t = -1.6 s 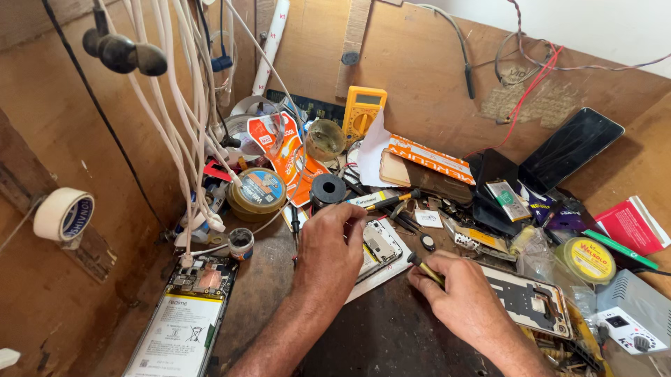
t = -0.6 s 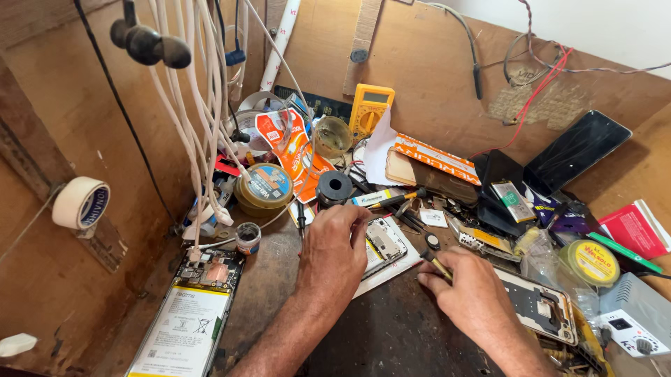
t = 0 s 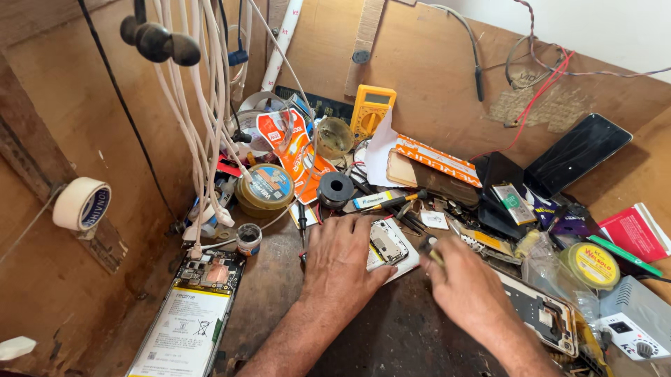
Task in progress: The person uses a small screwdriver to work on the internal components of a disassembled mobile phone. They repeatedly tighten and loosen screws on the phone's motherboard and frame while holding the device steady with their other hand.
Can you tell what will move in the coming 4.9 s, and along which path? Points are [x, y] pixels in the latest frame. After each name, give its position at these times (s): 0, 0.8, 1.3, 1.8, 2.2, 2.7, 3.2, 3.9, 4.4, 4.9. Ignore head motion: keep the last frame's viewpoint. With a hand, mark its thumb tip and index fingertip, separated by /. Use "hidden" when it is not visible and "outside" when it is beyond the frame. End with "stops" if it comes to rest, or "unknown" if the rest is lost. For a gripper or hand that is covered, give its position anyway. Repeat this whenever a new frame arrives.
small yellow screwdriver with black cap: [437, 258] [425, 262] [444, 269] [435, 263] [428, 264] [433, 240] [428, 244] stops
right hand: [426, 261]/[434, 256] [417, 268]/[430, 265] [425, 274]/[432, 270] [410, 269]/[426, 270] [414, 272]/[428, 266] [420, 238]/[425, 238] [415, 241]/[426, 237] [412, 246]/[420, 243] [412, 244]/[422, 239] [409, 244]/[419, 246]

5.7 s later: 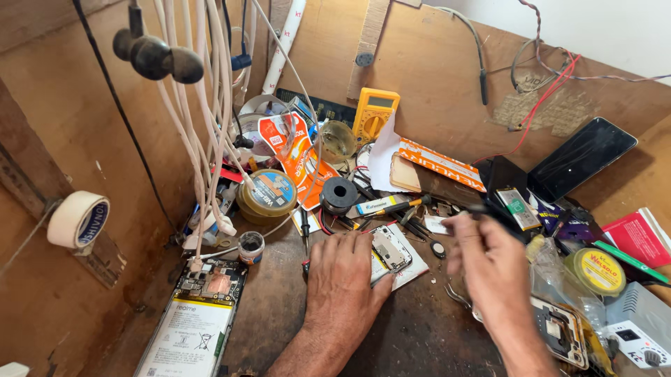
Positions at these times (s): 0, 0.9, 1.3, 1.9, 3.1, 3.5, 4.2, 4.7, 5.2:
small yellow screwdriver with black cap: [467, 214] [468, 255] [467, 257] [464, 257] [459, 256] [459, 256] [441, 245] [439, 236] [439, 235]
right hand: [459, 221]/[446, 229] [462, 252]/[489, 237] [460, 253]/[484, 241] [457, 253]/[481, 240] [452, 251]/[474, 240] [453, 251]/[475, 240] [439, 236]/[459, 231] [431, 240]/[440, 222] [427, 232]/[439, 211]

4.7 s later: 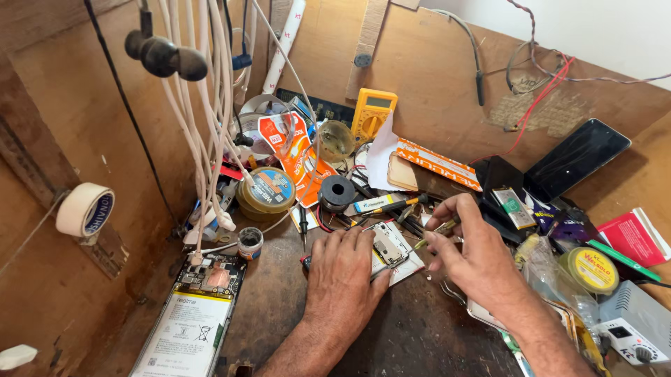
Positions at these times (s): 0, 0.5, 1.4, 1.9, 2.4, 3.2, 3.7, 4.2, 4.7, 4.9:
small yellow screwdriver with black cap: [435, 234] [435, 232] [439, 230] [441, 223] [440, 230] [437, 230] [439, 230] [483, 231] [458, 253] [456, 254]
left hand: [386, 276]/[369, 234] [389, 276]/[372, 234] [390, 274]/[373, 234] [390, 275]/[373, 227] [389, 276]/[363, 209] [386, 278]/[366, 214] [389, 277]/[366, 219] [388, 276]/[369, 221] [390, 279]/[368, 227] [392, 280]/[370, 227]
right hand: [428, 237]/[437, 220] [424, 230]/[436, 209] [427, 233]/[440, 216] [416, 230]/[436, 208] [427, 231]/[443, 214] [420, 231]/[441, 225] [420, 232]/[444, 222] [468, 231]/[496, 202] [444, 255]/[461, 231] [443, 255]/[459, 230]

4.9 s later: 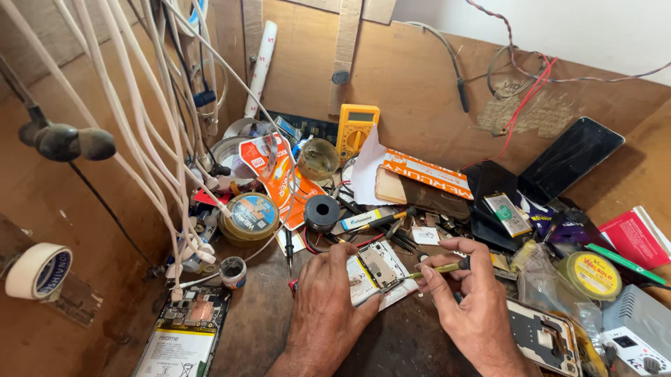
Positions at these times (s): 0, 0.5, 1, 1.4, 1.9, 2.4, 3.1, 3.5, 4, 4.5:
small yellow screwdriver with black cap: [440, 269] [450, 257] [473, 249] [454, 269] [449, 271] [446, 269] [456, 260] [445, 263] [452, 262] [452, 269]
right hand: [427, 271]/[443, 243] [435, 254]/[458, 226] [459, 252]/[460, 247] [437, 291]/[448, 273] [433, 289]/[452, 281] [437, 283]/[454, 278] [443, 270]/[452, 266] [435, 274]/[436, 265] [439, 273]/[440, 266] [435, 288]/[442, 278]

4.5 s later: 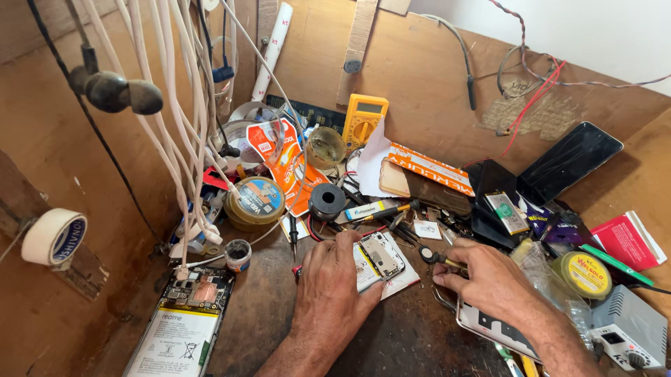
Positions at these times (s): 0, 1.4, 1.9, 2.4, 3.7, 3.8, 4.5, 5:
small yellow screwdriver with black cap: [453, 264] [417, 255] [420, 254] [428, 247] [438, 249] [439, 249] [437, 249] [432, 248]
right hand: [435, 282]/[443, 273] [406, 264]/[415, 256] [403, 264]/[409, 260] [410, 255]/[415, 250] [432, 253]/[451, 223] [431, 252]/[451, 223] [429, 252]/[449, 224] [428, 251]/[445, 225]

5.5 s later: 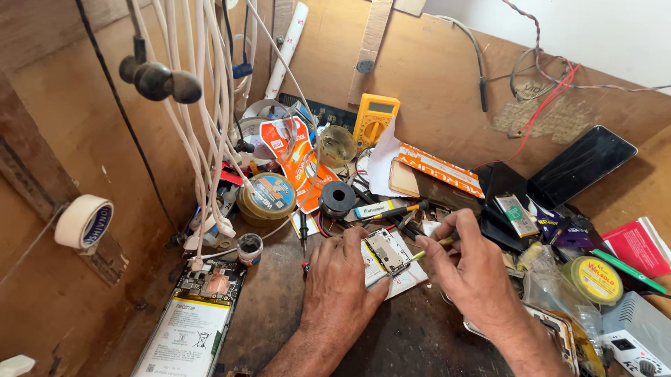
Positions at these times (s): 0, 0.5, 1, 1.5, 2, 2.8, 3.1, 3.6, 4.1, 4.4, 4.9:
small yellow screwdriver with black cap: [429, 248] [429, 245] [432, 245] [437, 242] [433, 243] [435, 245] [438, 247] [444, 252] [445, 261] stops
right hand: [425, 244]/[444, 237] [428, 245]/[433, 226] [427, 246]/[436, 227] [423, 241]/[446, 224] [425, 243]/[439, 229] [425, 245]/[443, 235] [432, 244]/[443, 232] [434, 251]/[447, 235] [429, 264]/[443, 242] stops

